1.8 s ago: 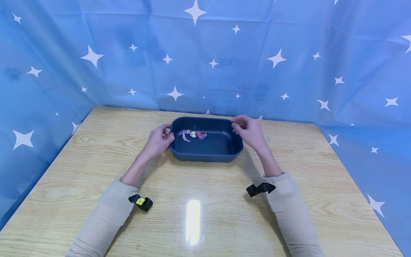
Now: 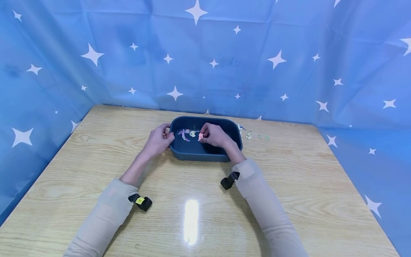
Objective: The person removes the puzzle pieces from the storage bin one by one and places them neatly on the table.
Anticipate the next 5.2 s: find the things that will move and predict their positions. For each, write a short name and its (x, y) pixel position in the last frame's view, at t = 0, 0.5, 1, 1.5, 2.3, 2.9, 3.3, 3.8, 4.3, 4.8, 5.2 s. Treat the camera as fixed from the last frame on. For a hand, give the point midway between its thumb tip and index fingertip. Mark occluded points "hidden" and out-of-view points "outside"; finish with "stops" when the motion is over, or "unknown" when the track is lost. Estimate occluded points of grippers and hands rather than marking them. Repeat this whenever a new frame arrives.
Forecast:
red puzzle piece: (201, 136) (203, 128) (218, 123) (239, 121) (241, 143) (240, 146) stops
right hand: (205, 138) (207, 130) (221, 125) (242, 125) (249, 147) (248, 148) (250, 135) (235, 128) (213, 129) (198, 129) (194, 130)

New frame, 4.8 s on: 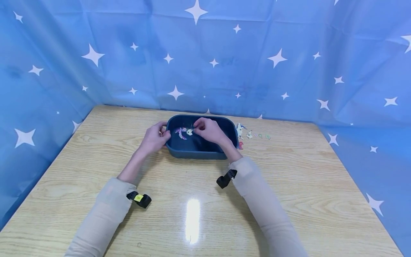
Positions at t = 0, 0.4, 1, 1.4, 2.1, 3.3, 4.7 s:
white puzzle piece: (189, 132) (189, 132) (189, 135) (191, 132) (210, 127) (248, 146) (247, 147)
right hand: (199, 128) (195, 130) (194, 135) (196, 130) (218, 127) (255, 144) (250, 132)

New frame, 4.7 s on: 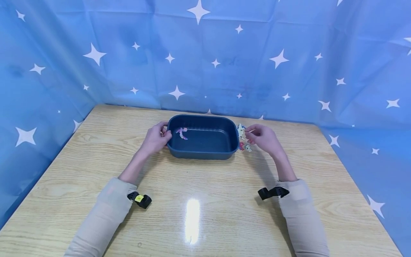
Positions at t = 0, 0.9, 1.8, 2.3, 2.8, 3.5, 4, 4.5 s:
long curved purple puzzle piece: (182, 135) (182, 135) (182, 135) (180, 135) (184, 127) (216, 122) (241, 127) (255, 142)
right hand: (251, 133) (218, 125) (190, 133) (190, 138) (193, 134) (225, 131) (250, 135) (264, 150)

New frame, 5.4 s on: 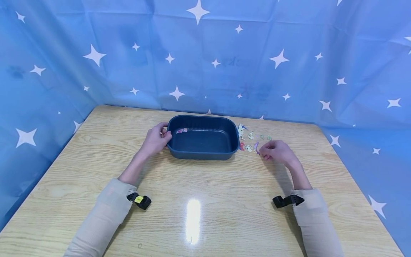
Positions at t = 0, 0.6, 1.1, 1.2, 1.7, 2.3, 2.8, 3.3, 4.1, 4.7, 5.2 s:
small pink-purple puzzle piece: (185, 130) (185, 130) (185, 130) (185, 130) (185, 130) (185, 130) (185, 133) (185, 136) (207, 129) (241, 131) (259, 142)
right hand: (266, 152) (257, 135) (236, 128) (230, 127) (206, 129) (192, 130) (190, 135) (191, 136) (214, 131) (247, 131) (267, 143)

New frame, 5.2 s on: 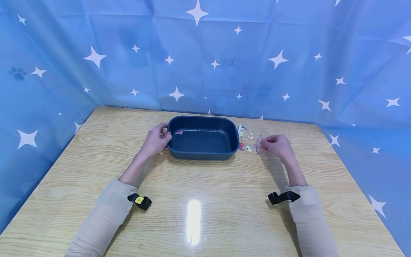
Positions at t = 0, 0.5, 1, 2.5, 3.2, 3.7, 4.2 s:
small pink puzzle piece: (180, 133) (180, 133) (180, 133) (180, 133) (180, 133) (179, 137) (176, 143)
right hand: (267, 143) (270, 150) (271, 148) (196, 131) (183, 133) (184, 136) (182, 137)

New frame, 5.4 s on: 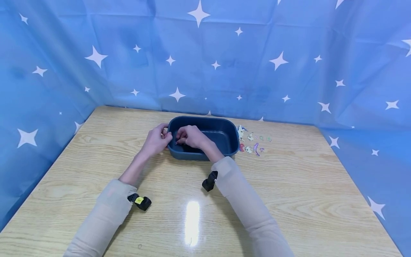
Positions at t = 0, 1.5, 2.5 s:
small pink puzzle piece: (179, 142) (245, 134) (269, 149)
right hand: (182, 140) (251, 135) (276, 151)

